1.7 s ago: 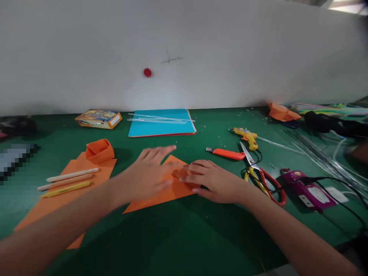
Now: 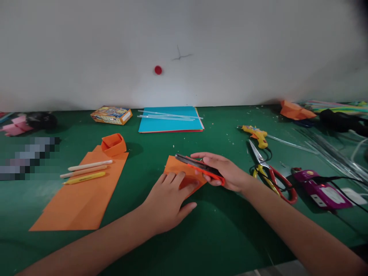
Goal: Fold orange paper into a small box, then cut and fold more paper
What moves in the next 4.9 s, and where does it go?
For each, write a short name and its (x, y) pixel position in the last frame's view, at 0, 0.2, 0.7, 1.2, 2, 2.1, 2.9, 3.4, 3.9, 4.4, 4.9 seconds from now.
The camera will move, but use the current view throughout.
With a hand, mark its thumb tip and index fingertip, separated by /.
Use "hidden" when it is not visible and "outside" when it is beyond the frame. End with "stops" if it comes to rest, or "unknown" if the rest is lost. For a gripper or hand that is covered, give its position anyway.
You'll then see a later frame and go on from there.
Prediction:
folded orange paper: (182, 176) (183, 176) (187, 178) (189, 181) stops
orange utility knife: (201, 168) (203, 161) (199, 160) (201, 157) (205, 155) (203, 156) (194, 164) (198, 172) (199, 174) stops
left hand: (193, 204)/(197, 185) (184, 203)/(190, 186) (197, 217)/(199, 190) (197, 234)/(206, 202) (197, 236)/(205, 201) (198, 237)/(205, 200) (195, 244)/(206, 205) (192, 235)/(204, 203) (192, 235)/(202, 202) (191, 234)/(201, 202) (196, 234)/(202, 202)
right hand: (203, 158)/(193, 157) (212, 175)/(200, 149) (204, 162)/(195, 157) (209, 159)/(200, 153) (210, 159)/(210, 155) (208, 161)/(207, 155) (200, 170)/(193, 161) (205, 177)/(195, 168) (207, 178)/(197, 170) (206, 179)/(196, 172) (206, 180)/(195, 173)

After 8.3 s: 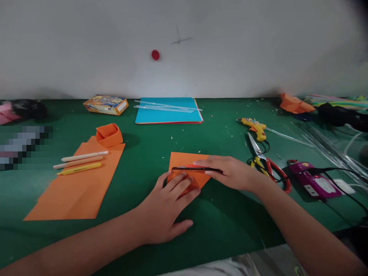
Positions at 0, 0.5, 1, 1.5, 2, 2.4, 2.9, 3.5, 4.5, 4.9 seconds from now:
orange utility knife: (198, 169) (198, 169) (198, 168) (199, 168) (199, 169) (200, 168) (201, 169) (204, 168) (207, 167) (209, 167)
right hand: (207, 172)/(193, 165) (208, 171)/(193, 165) (208, 171)/(193, 165) (209, 171)/(194, 165) (209, 171)/(195, 165) (209, 172)/(195, 165) (211, 171)/(196, 164) (213, 171)/(198, 164) (217, 171)/(201, 163) (217, 170)/(202, 162)

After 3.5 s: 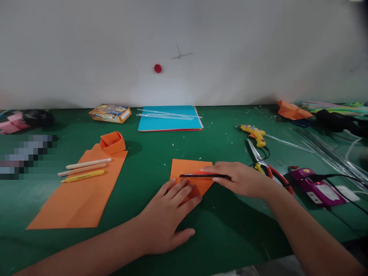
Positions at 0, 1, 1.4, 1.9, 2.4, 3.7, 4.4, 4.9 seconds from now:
orange utility knife: (206, 175) (209, 174) (210, 174) (211, 174) (213, 174) (215, 173) (217, 173) (219, 173)
right hand: (215, 178)/(200, 171) (218, 178)/(202, 170) (218, 177)/(203, 169) (220, 176)/(203, 169) (221, 176)/(205, 169) (224, 176)/(207, 168) (226, 176)/(210, 169) (227, 176)/(212, 168)

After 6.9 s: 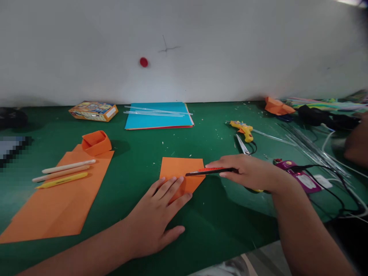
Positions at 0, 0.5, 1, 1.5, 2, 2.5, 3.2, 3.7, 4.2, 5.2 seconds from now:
orange utility knife: (213, 170) (214, 171) (214, 170) (216, 170) (218, 169) (219, 169) (221, 169) (222, 169) (223, 168) (227, 168)
right hand: (221, 174)/(205, 167) (222, 173)/(206, 168) (223, 174)/(207, 167) (224, 174)/(209, 167) (225, 173)/(210, 167) (227, 172)/(211, 167) (228, 173)/(212, 168) (229, 173)/(214, 167) (230, 173)/(215, 167) (233, 172)/(218, 167)

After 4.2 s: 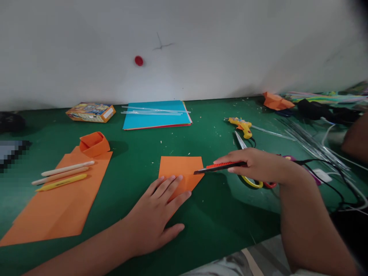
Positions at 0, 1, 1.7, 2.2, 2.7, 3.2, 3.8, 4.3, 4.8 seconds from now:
orange utility knife: (221, 166) (225, 165) (227, 165) (228, 164) (230, 164) (232, 164) (236, 160) (210, 164) (210, 147)
right hand: (228, 170)/(213, 164) (231, 169)/(216, 164) (233, 169)/(218, 165) (234, 169)/(221, 164) (236, 169)/(222, 164) (237, 170)/(223, 164) (240, 167)/(227, 159) (218, 167)/(204, 161) (220, 152)/(207, 140)

